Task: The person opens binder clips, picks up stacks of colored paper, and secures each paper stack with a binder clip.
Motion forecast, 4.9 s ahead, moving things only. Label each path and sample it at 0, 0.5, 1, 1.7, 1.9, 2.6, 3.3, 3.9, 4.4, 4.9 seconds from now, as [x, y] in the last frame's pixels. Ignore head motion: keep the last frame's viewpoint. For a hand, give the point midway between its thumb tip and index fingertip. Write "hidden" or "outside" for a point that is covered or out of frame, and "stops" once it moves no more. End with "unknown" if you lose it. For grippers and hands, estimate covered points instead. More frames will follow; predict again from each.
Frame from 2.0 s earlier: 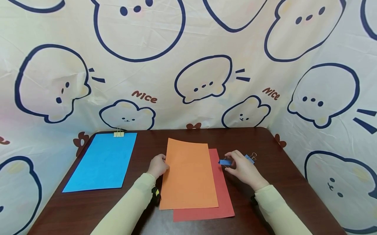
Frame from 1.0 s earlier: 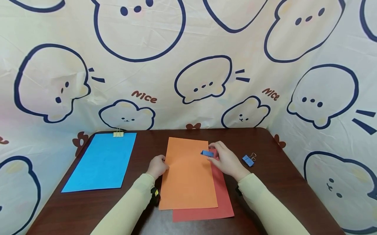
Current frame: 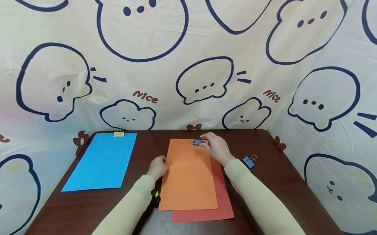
blue binder clip: [198, 142] [195, 138] [194, 139] [193, 143] [193, 143] [195, 144] [192, 145] stops
right hand: [197, 141] [194, 136] [192, 137] [191, 140] [191, 141] [192, 140] [192, 146] [202, 169] [207, 185] [208, 186]

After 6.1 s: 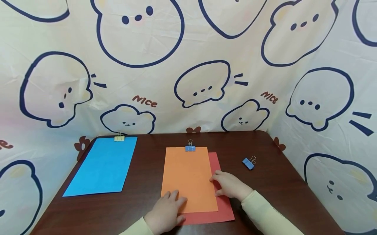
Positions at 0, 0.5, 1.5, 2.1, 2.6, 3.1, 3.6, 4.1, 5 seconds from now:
orange paper stack: [188, 178] [187, 179] [181, 178] [173, 175] [166, 171] [160, 167] [156, 163] stops
blue binder clip: [190, 148] [190, 149] [184, 148] [177, 146] [172, 143] [165, 140] [161, 138] stops
left hand: [183, 210] [182, 211] [174, 209] [166, 202] [159, 196] [152, 190] [148, 185] stops

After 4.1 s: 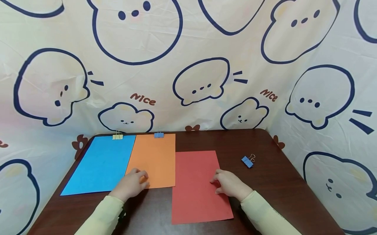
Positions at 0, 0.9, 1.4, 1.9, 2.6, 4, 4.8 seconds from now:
left hand: [145, 182] [144, 183] [145, 183] [145, 183] [146, 183] [176, 184] [179, 181]

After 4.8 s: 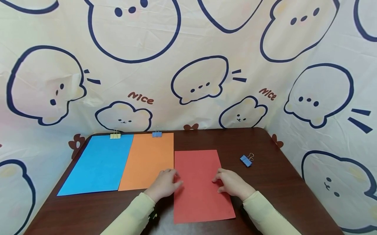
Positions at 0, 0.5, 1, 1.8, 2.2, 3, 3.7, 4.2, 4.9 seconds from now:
left hand: [177, 181] [178, 181] [178, 179] [180, 190] [181, 194] stops
right hand: [211, 187] [211, 188] [211, 187] [211, 187] [212, 188] [215, 186] [236, 166] [245, 155] [246, 156]

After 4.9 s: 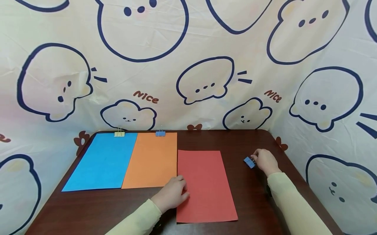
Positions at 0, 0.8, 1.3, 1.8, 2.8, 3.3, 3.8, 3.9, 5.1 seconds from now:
left hand: [183, 194] [184, 194] [183, 194] [184, 194] [185, 193] [184, 183] [183, 178] [182, 178] [180, 173]
right hand: [250, 157] [248, 158] [245, 160] [242, 166] [243, 161] stops

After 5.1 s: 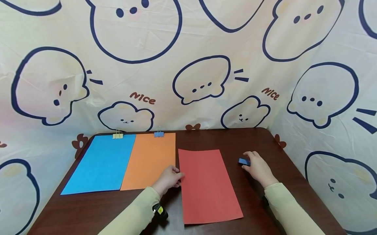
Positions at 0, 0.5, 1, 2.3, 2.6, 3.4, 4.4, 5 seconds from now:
blue binder clip: [244, 161] [244, 161] [242, 160] [220, 163] [216, 164] [214, 157] [206, 146] [205, 146]
right hand: [240, 160] [240, 160] [239, 159] [217, 163] [214, 164] [213, 156] [204, 144] [203, 142]

